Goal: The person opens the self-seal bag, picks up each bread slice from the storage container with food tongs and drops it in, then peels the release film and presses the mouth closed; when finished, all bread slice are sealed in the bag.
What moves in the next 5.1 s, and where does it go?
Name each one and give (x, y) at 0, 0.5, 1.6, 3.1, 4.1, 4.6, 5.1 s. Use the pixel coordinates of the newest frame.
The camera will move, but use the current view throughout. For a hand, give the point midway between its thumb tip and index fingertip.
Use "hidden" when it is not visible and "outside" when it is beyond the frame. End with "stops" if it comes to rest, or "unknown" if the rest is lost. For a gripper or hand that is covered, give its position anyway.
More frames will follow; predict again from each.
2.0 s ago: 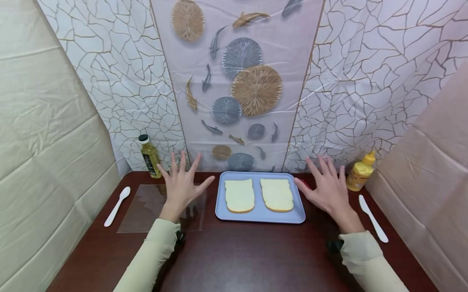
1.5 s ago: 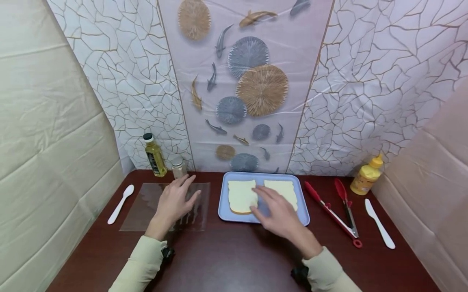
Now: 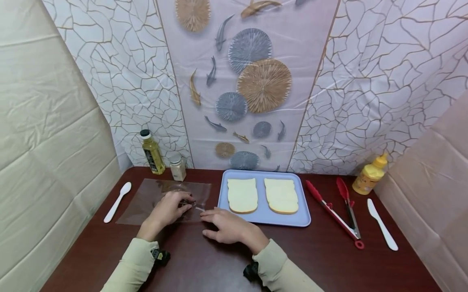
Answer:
clear plastic self-seal bag: (166, 202) (168, 200) (175, 198) (171, 203) stops
left hand: (198, 202) (199, 197) (198, 192) (192, 189) (196, 193) stops
right hand: (207, 224) (207, 217) (196, 216) (196, 216) (266, 196) (334, 198) (352, 210)

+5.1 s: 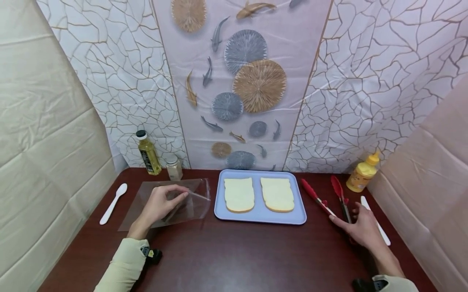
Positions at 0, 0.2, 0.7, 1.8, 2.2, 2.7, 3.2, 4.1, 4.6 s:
red-tipped metal food tongs: (335, 208) (335, 208) (335, 207) (300, 215) (303, 217) (298, 214) (298, 207) (294, 201) (274, 199)
white bread slice: (278, 195) (278, 195) (278, 195) (278, 195) (278, 195) (277, 193) (274, 189) (265, 180) (240, 184)
right hand: (346, 207) (340, 213) (341, 207) (309, 215) (311, 220) (305, 217) (305, 211) (300, 201) (280, 201)

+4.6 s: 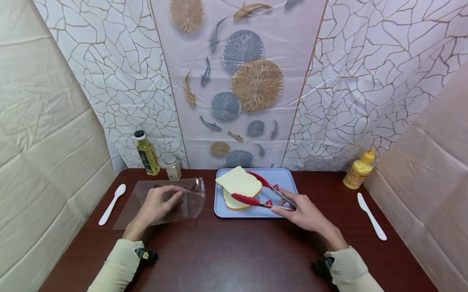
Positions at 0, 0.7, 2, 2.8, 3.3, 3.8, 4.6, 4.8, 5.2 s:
red-tipped metal food tongs: (272, 197) (249, 202) (234, 207) (232, 205) (229, 204) (228, 206) (221, 208) (219, 206) (217, 205)
white bread slice: (239, 183) (214, 195) (197, 202) (196, 201) (193, 199) (191, 201) (186, 204) (186, 202) (184, 201)
right hand: (278, 199) (255, 202) (239, 205) (239, 203) (236, 202) (234, 203) (226, 205) (225, 204) (223, 203)

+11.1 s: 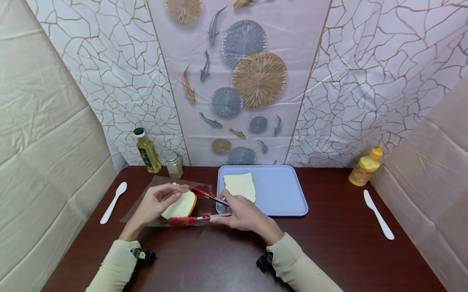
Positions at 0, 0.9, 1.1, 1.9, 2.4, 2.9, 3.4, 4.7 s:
red-tipped metal food tongs: (209, 208) (202, 206) (203, 206) (218, 203) (245, 201) (258, 201) (279, 201) (278, 197)
white bread slice: (240, 189) (240, 189) (240, 189) (240, 189) (240, 189) (240, 189) (246, 186) (248, 184)
left hand: (188, 193) (191, 195) (191, 195) (189, 204) (189, 206) (192, 204) (191, 207) (186, 191)
right hand: (220, 209) (212, 207) (213, 207) (227, 204) (253, 202) (265, 203) (288, 204) (286, 199)

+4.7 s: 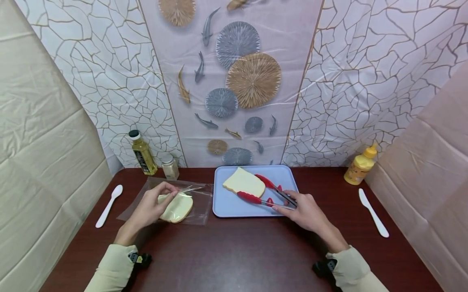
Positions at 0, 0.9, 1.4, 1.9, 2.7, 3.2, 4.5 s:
red-tipped metal food tongs: (274, 197) (266, 203) (257, 209) (251, 208) (238, 203) (228, 203) (234, 204)
white bread slice: (244, 184) (230, 193) (220, 203) (214, 203) (202, 198) (194, 198) (199, 199)
right hand: (282, 199) (274, 203) (265, 208) (258, 206) (245, 202) (236, 202) (241, 202)

